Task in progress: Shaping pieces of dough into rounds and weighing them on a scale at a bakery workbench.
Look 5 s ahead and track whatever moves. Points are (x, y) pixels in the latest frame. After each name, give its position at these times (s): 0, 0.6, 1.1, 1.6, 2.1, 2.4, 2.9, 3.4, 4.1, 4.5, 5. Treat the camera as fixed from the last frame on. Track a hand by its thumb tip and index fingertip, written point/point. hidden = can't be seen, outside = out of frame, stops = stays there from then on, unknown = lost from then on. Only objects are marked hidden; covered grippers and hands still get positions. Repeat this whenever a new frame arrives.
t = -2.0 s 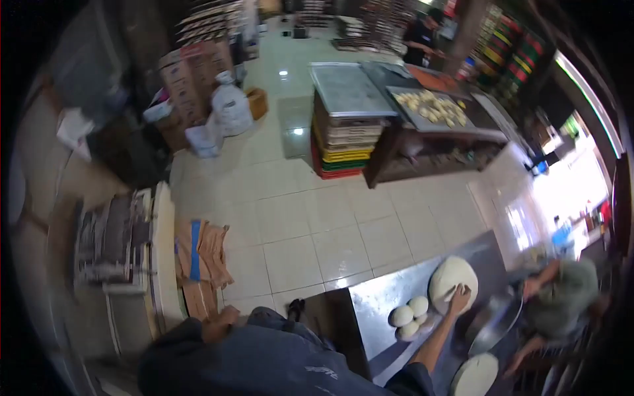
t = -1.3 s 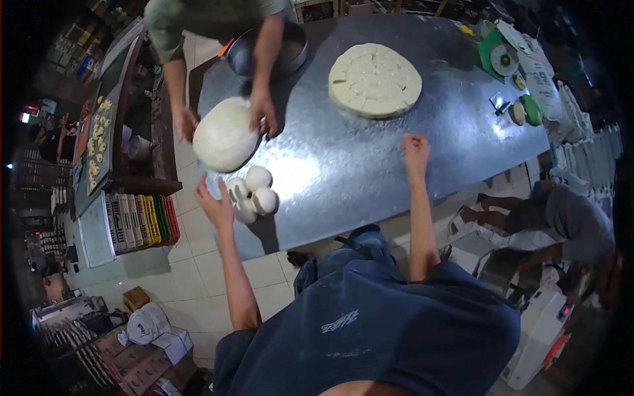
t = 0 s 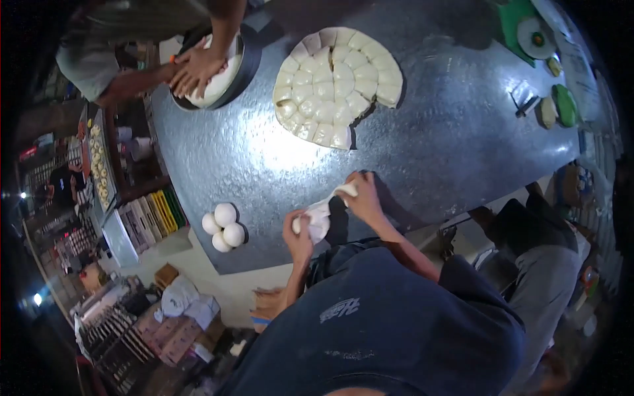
small dough ball: (313, 224) (292, 206) (292, 172) (290, 209) (294, 209) (280, 212) (294, 232) (268, 191) (270, 200) (301, 226) (334, 234)
small dough ball: (347, 191) (401, 149) (404, 148) (407, 201) (402, 196) (416, 199) (417, 211) (428, 162) (444, 188) (411, 226) (374, 240)
left hand: (301, 216)/(300, 212) (310, 218)/(290, 205) (292, 164)/(286, 169) (291, 203)/(275, 196) (302, 200)/(291, 201) (277, 212)/(268, 208) (291, 216)/(281, 213) (282, 185)/(265, 188) (269, 193)/(261, 190) (312, 216)/(296, 208) (340, 246)/(317, 227)
right hand: (341, 193)/(350, 177) (391, 155)/(407, 148) (403, 136)/(410, 135) (406, 194)/(413, 182) (405, 183)/(412, 184) (416, 198)/(423, 195) (415, 188)/(425, 184) (426, 159)/(435, 156) (446, 176)/(452, 173) (404, 215)/(412, 202) (376, 244)/(391, 228)

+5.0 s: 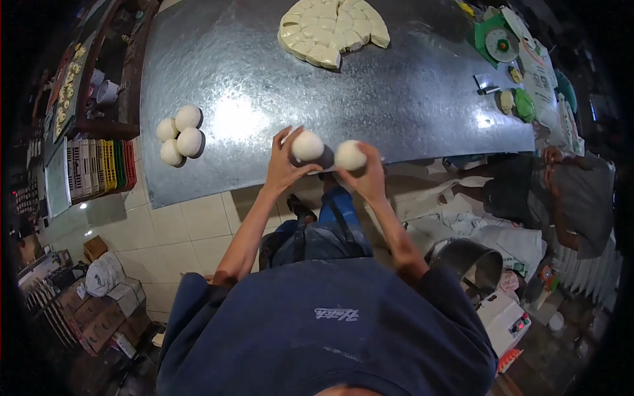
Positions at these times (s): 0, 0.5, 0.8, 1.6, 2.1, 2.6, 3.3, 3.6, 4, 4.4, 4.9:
small dough ball: (307, 147) (236, 97) (208, 108) stops
small dough ball: (351, 155) (239, 126) (215, 129) stops
small dough ball: hidden hidden hidden (281, 123) (288, 114) (276, 123) (268, 120) (253, 119) (268, 119) (262, 99) (290, 132)
small dough ball: hidden hidden hidden (399, 93) (395, 97) (411, 118) (401, 129) (421, 112) (414, 120) (409, 95) (379, 125)
left hand: (310, 162)/(290, 134) (194, 150)/(200, 135) (299, 85)/(278, 83) (292, 131)/(277, 122) (304, 100)/(292, 104) (284, 113)/(269, 105) (269, 115)/(261, 120) (253, 99)/(248, 99) (277, 104)/(266, 104) (272, 87)/(262, 86) (311, 130)/(297, 114)
right hand: (350, 167)/(369, 145) (234, 118)/(253, 98) (310, 103)/(313, 99) (401, 103)/(411, 101) (387, 89)/(396, 94) (410, 113)/(420, 110) (408, 126)/(415, 124) (424, 97)/(429, 101) (397, 118)/(409, 116) (406, 87)/(412, 90) (374, 120)/(379, 110)

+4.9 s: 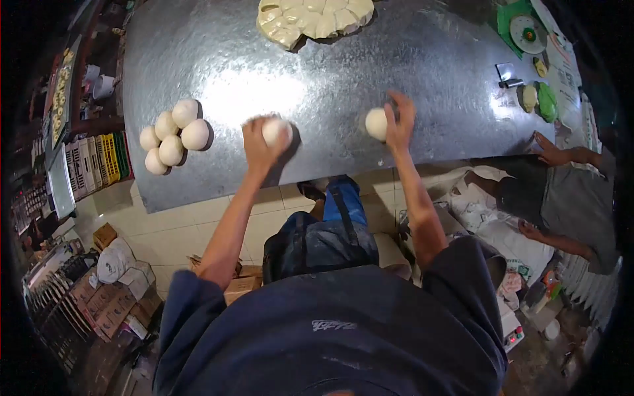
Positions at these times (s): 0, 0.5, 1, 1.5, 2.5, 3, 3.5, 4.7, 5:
small dough ball: (276, 133) (280, 128) (208, 99) stops
small dough ball: (378, 123) (309, 149) (215, 124) stops
small dough ball: hidden hidden hidden hidden hidden (279, 50) (300, 101) (273, 119) (270, 100)
small dough ball: hidden hidden hidden hidden (356, 116) (362, 63) (383, 78) (406, 121) (416, 96)
left hand: (297, 132)/(280, 114) (237, 126)/(229, 97) (182, 188)/(158, 190) (177, 173)/(148, 139) (278, 5)/(257, 2) (276, 58)/(257, 61) (311, 119)/(289, 102) (282, 110)/(264, 106) (277, 85)/(266, 86)
right hand: (371, 118)/(378, 107) (284, 159)/(303, 115) (255, 129)/(268, 96) (210, 125)/(217, 85) (355, 137)/(368, 122) (369, 89)/(382, 78) (385, 87)/(399, 77) (407, 117)/(416, 112) (413, 87)/(422, 84)

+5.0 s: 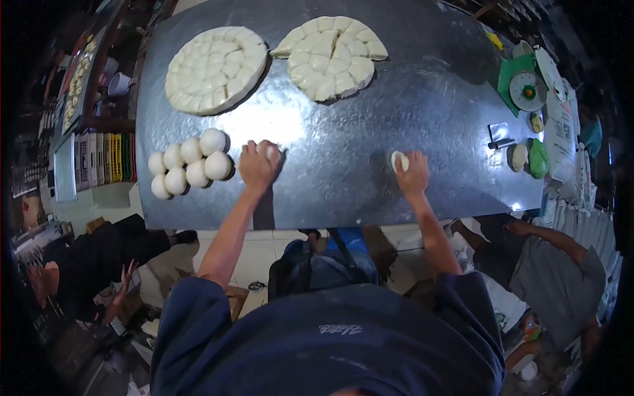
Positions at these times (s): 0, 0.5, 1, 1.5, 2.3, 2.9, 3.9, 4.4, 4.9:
small dough ball: (267, 154) (267, 157) (265, 138) (275, 162) (252, 155) (271, 179) (330, 182) stops
small dough ball: (400, 162) (399, 180) (410, 162) (413, 189) (424, 181) (396, 194) (357, 186) stops
small dough ball: hidden hidden hidden hidden hidden hidden hidden (335, 96) (267, 175)
small dough ball: hidden hidden hidden hidden hidden hidden (355, 73) (361, 75) (416, 178)
left hand: (276, 139)/(266, 137) (274, 164)/(265, 163) (273, 144)/(263, 139) (288, 150)/(274, 142) (258, 156)/(248, 146) (285, 172)/(271, 162) (333, 109)/(305, 111) (330, 99)/(324, 102) (271, 188)/(257, 176)
right hand: (400, 151)/(410, 147) (391, 190)/(399, 189) (406, 161)/(415, 164) (416, 170)/(426, 174) (429, 181)/(437, 177) (390, 186)/(393, 176) (351, 83)/(368, 70) (360, 79)/(368, 75) (427, 182)/(436, 176)

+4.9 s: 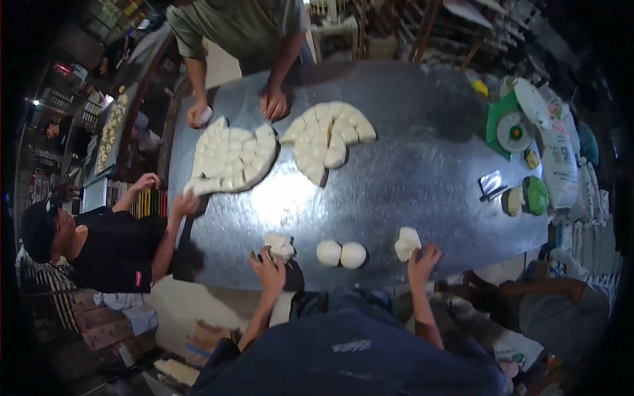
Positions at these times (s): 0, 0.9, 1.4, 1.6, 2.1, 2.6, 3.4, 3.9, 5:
small dough ball: (278, 247) (269, 244) (271, 233) (283, 258) (246, 244) (265, 245) (290, 261) (293, 239) (333, 224)
small dough ball: (407, 244) (410, 251) (417, 236) (405, 257) (436, 241) (417, 241) (395, 274) (388, 251) (354, 231)
left hand: (282, 257)/(270, 247) (271, 238)/(261, 233) (278, 222)/(273, 230) (275, 248)/(277, 256) (239, 229)/(235, 233) (264, 239)/(257, 237) (295, 254)/(286, 245) (311, 246)/(290, 229) (288, 252)/(273, 247)
right hand: (418, 246)/(426, 240) (410, 250)/(420, 242) (421, 225)/(424, 227) (406, 257)/(409, 258) (441, 232)/(443, 230) (418, 245)/(431, 241) (398, 262)/(400, 255) (374, 260)/(397, 247) (406, 261)/(411, 253)

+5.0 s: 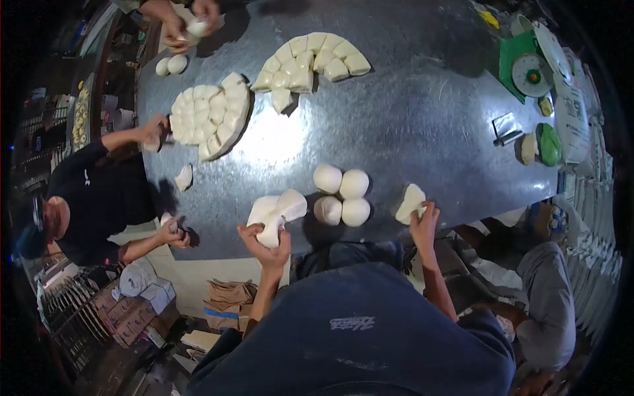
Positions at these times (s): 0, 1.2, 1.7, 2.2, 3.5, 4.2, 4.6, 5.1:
small dough ball: (275, 215) (277, 192) (274, 218) (260, 205) (262, 229) (271, 189) (267, 218) (266, 204)
small dough ball: (411, 204) (415, 183) (403, 200) (417, 195) (433, 219) (404, 172) (414, 218) (403, 200)
left hand: (281, 222)/(263, 220) (289, 180)/(282, 179) (278, 218)/(272, 215) (266, 194)/(256, 191) (263, 215)/(251, 212) (279, 188)/(268, 185) (278, 221)/(259, 210) (275, 204)/(261, 199)
right hand: (414, 213)/(420, 204) (418, 167)/(424, 166) (403, 201)/(408, 204) (411, 185)/(422, 179) (437, 201)/(445, 201) (396, 169)/(403, 169) (410, 222)/(420, 214) (404, 202)/(407, 199)

